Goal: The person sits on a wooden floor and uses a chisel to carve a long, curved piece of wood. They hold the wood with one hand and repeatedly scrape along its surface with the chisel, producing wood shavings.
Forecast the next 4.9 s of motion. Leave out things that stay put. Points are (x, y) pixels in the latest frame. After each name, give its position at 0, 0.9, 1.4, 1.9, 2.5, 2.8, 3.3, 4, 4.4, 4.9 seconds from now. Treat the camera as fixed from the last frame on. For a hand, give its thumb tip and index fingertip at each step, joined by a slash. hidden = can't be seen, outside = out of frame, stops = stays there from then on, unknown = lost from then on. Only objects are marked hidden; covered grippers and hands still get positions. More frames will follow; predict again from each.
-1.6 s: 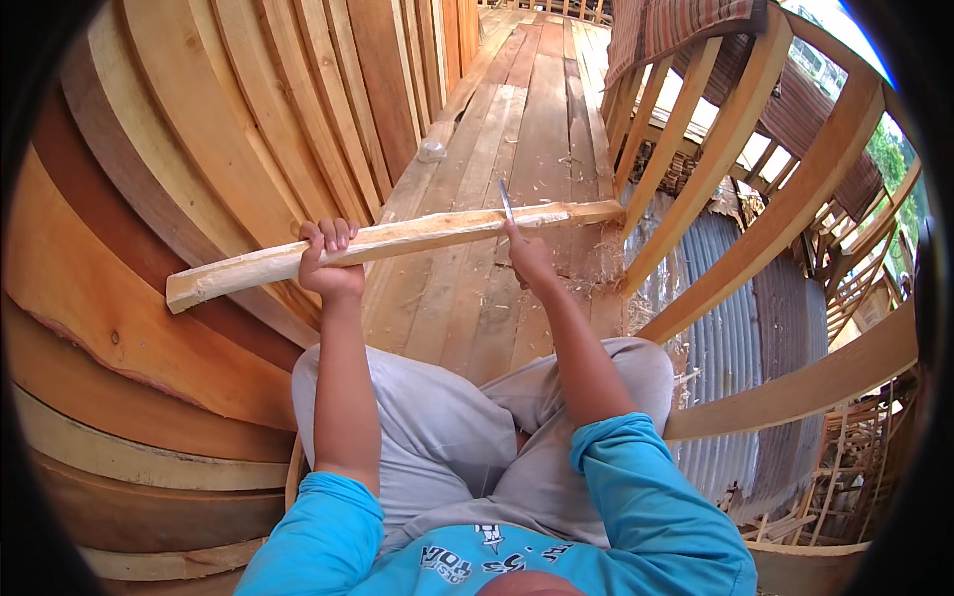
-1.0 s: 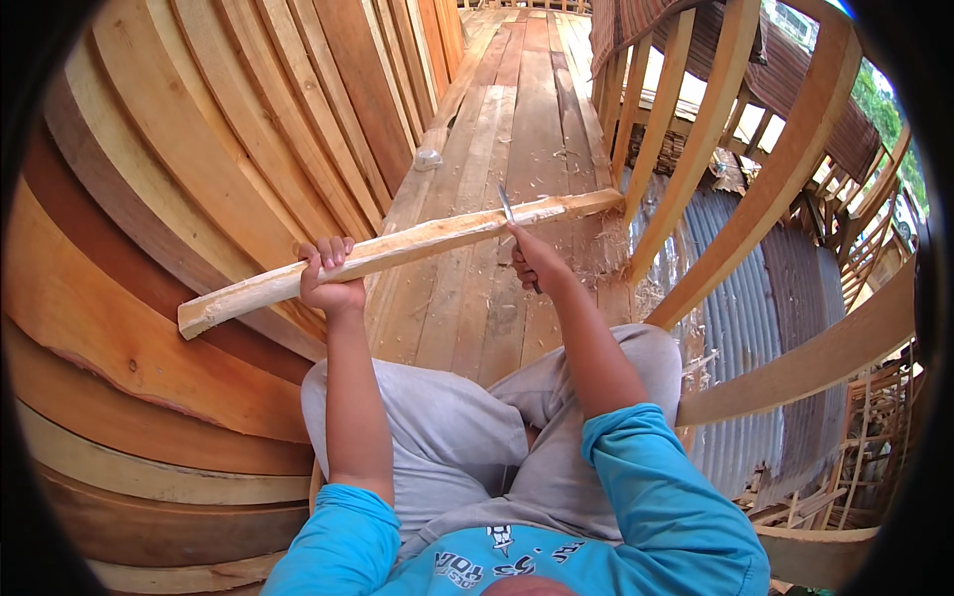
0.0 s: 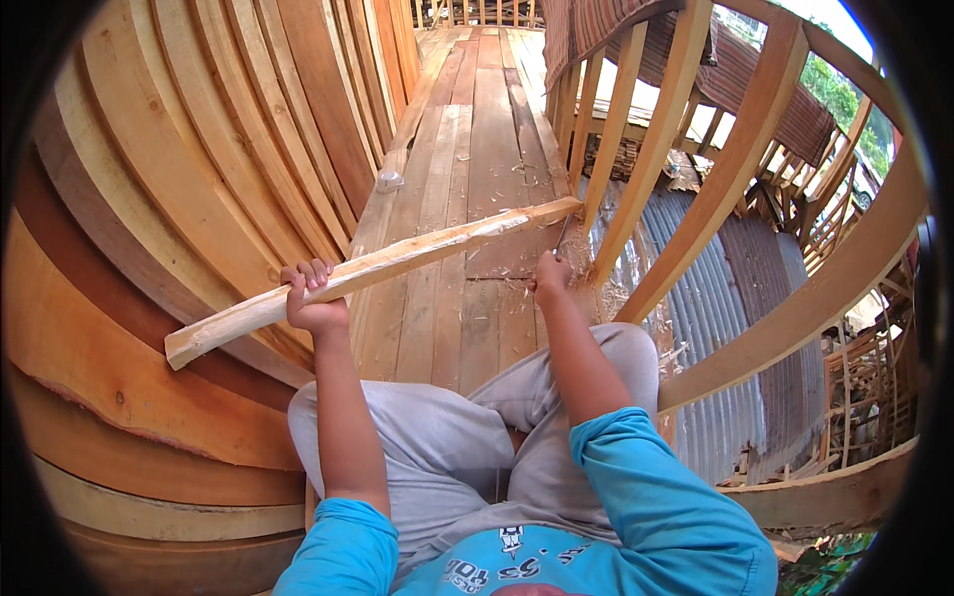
long pale piece of wood: (391, 262) (379, 264) (389, 263) (393, 263) (391, 269) (405, 256) (409, 252) (404, 263) (405, 261) (392, 262)
metal carving blade with dark handle: (559, 246) (477, 244) (447, 258) (480, 239) (444, 265) (518, 233) (495, 229) (492, 237) (492, 234) (504, 235)
left hand: (299, 276)/(297, 286) (299, 281)/(297, 290) (293, 285)/(292, 296) (297, 284)/(297, 297) (291, 291)/(291, 305) (286, 284)/(287, 296) (294, 293)/(291, 301) (266, 293)/(265, 300) (276, 292)/(273, 296) (298, 287)/(298, 288)
right hand: (548, 253)/(544, 257) (487, 266)/(494, 256) (467, 251)/(477, 286) (501, 234)/(505, 263) (481, 247)/(487, 277) (541, 234)/(542, 256) (511, 223)/(513, 254) (509, 227)/(513, 254) (508, 229)/(514, 256) (514, 245)/(511, 268)

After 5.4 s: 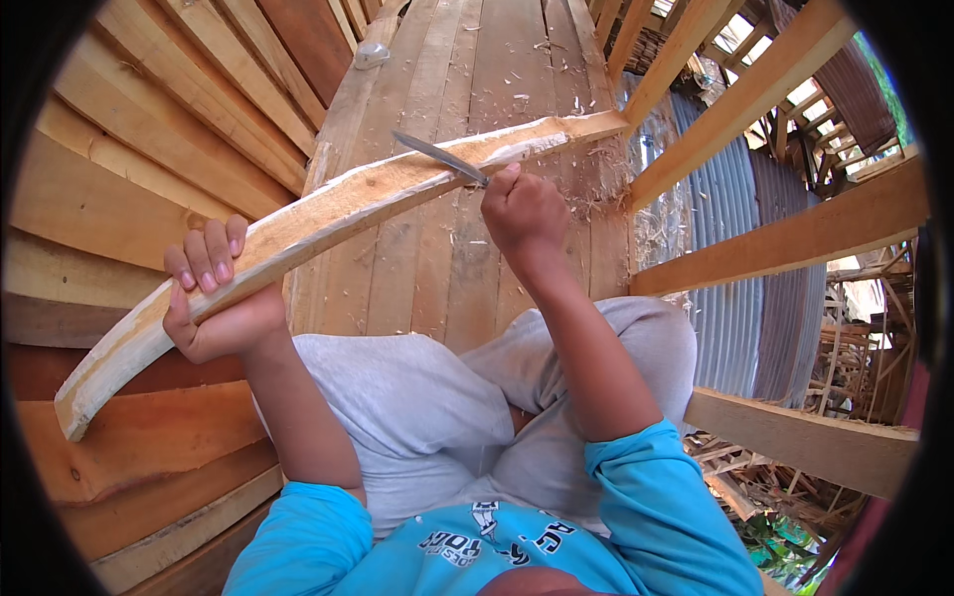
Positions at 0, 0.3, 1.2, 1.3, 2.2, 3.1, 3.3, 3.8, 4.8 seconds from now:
long pale piece of wood: (346, 207) (344, 208) (339, 206) (345, 201) (328, 213) (320, 224) (341, 208) (348, 206) (349, 205)
metal carving blade with dark handle: (465, 168) (478, 159) (534, 142) (517, 146) (528, 144) (496, 152) (544, 140) (506, 149) (562, 135)
right hand: (510, 168)/(509, 198) (522, 159)/(521, 187) (548, 157)/(552, 162) (531, 164)/(534, 165) (561, 148)/(560, 171) (534, 154)/(538, 172) (573, 147)/(568, 170) (540, 154)/(543, 174) (588, 144)/(584, 164)

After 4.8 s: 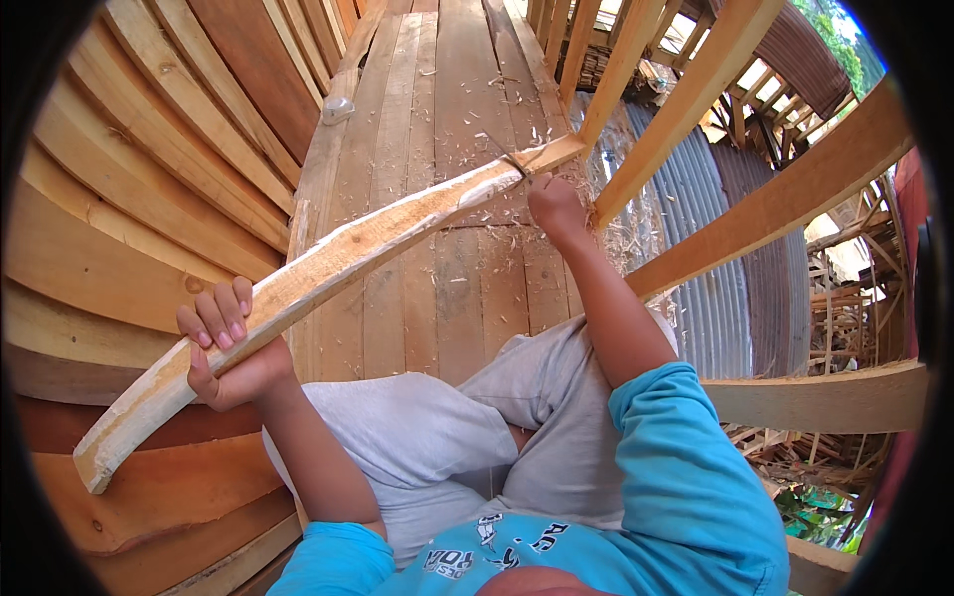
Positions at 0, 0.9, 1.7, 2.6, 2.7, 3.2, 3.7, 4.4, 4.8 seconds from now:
metal carving blade with dark handle: (520, 168) (496, 179) (522, 172) (534, 153) (532, 156) (526, 158) (545, 146) (588, 215) (560, 215)
right hand: (545, 173)/(544, 192) (527, 185)/(527, 205) (549, 172)/(554, 192) (547, 165)/(550, 166) (546, 169)/(547, 172) (532, 168)/(542, 196) (548, 145)/(562, 177) (602, 221)/(607, 225) (578, 224)/(585, 226)

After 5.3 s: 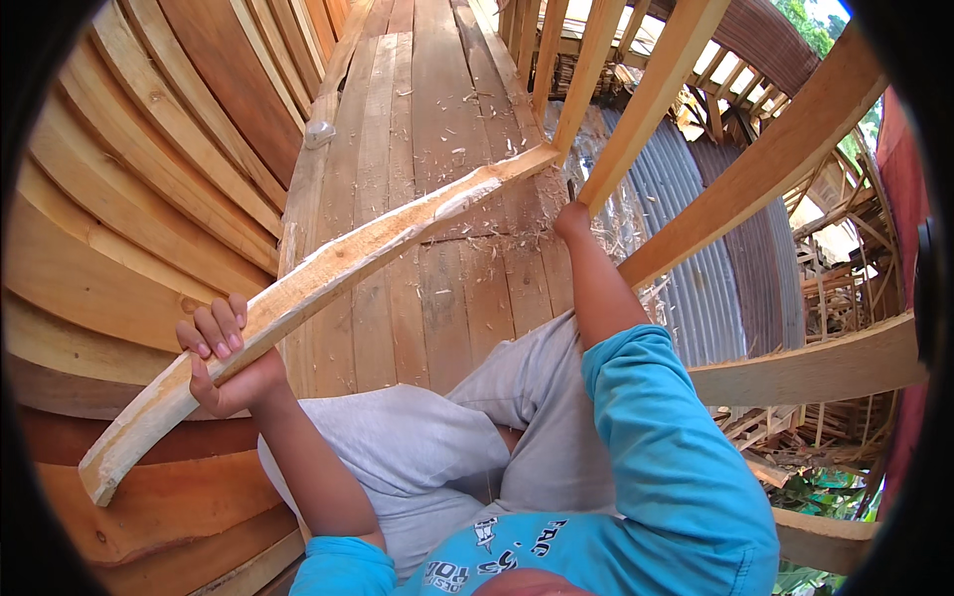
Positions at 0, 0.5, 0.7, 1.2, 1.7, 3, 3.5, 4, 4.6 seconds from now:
long pale piece of wood: (328, 276) (327, 273) (340, 262) (320, 278) (297, 300) (301, 294) (293, 298) (299, 297) (270, 316)
metal carving blade with dark handle: (571, 195) (542, 190) (565, 185) (527, 202) hidden (413, 228) (426, 216) (416, 221) (523, 176)
right hand: (557, 225)/(563, 220) (539, 217)/(547, 209) (551, 213)/(559, 207) (529, 224)/(538, 224) (556, 225)/(566, 234) (444, 228)/(450, 260) (465, 207)/(468, 238) (452, 213)/(460, 238) (535, 175)/(540, 204)

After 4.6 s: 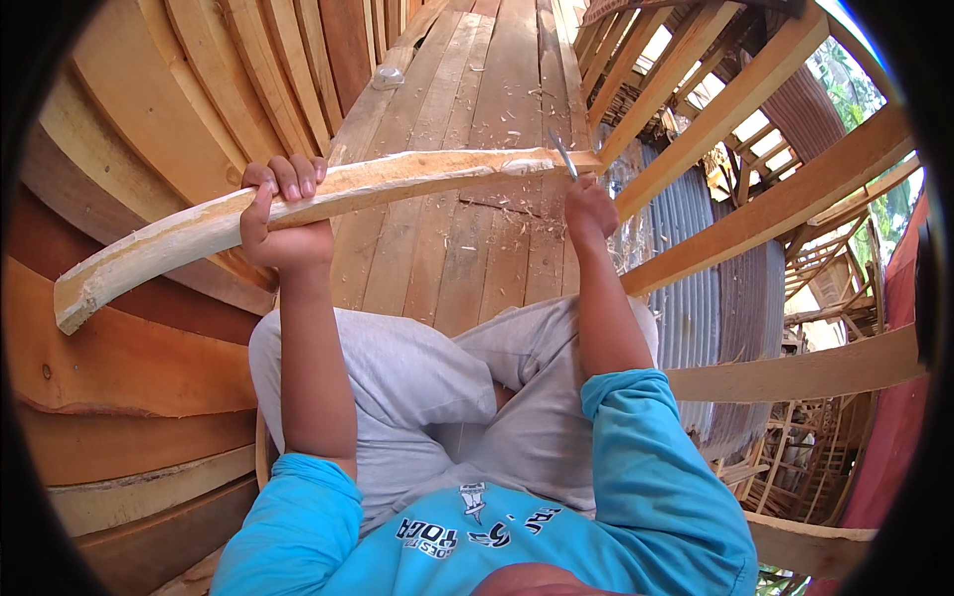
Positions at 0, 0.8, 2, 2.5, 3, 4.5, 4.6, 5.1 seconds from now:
long pale piece of wood: (340, 188) (354, 194) (360, 192) (360, 194) (360, 191) (360, 192) (375, 187) (364, 192)
metal carving blade with dark handle: (569, 167) (492, 163) (491, 164) (487, 160) (539, 145) (577, 263) (567, 264) (552, 253)
left hand: (261, 194)/(263, 198) (247, 202)/(250, 208) (243, 199)/(249, 208) (243, 201)/(249, 208) (245, 200)/(251, 207) (243, 207)/(244, 210) (250, 201)/(253, 205) (242, 207)/(245, 210)
right hand: (581, 169)/(575, 196) (504, 174)/(498, 204) (489, 173)/(502, 210) (489, 170)/(503, 204) (536, 154)/(542, 187) (575, 242)/(574, 250) (560, 241)/(561, 245) (556, 238)/(551, 250)

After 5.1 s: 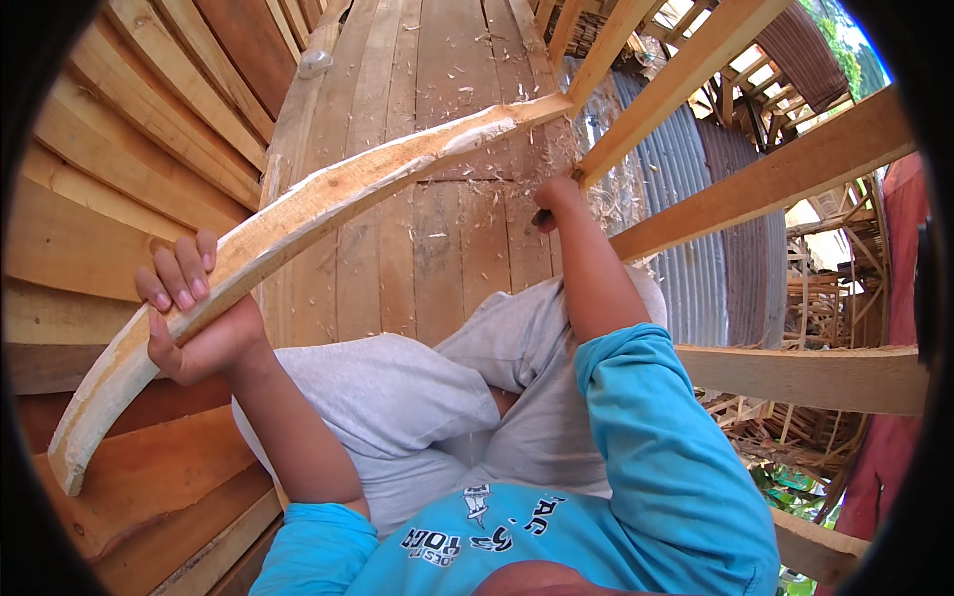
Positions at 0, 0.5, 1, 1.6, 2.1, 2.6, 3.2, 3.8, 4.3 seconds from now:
long pale piece of wood: (304, 213) (316, 200) (304, 208) (302, 213) (306, 209) (315, 203) (369, 338) stops
metal carving blade with dark handle: (546, 215) (581, 165) (589, 174) (522, 183) (530, 165) (566, 169) (525, 161) (520, 163) (516, 166)
left hand: (155, 315)/(165, 307) (155, 309)/(168, 301) (158, 312)/(167, 305) (158, 308)/(169, 301) (159, 308)/(170, 302) (172, 304)/(170, 276) outside/(678, 538) outside outside
right hand: (548, 197)/(544, 212) (585, 179)/(587, 181) (602, 195)/(606, 180) (545, 194)/(544, 180) (546, 181)/(546, 171) (573, 183)/(577, 185) (542, 188)/(543, 197) (538, 189)/(535, 199) (538, 189)/(533, 200)

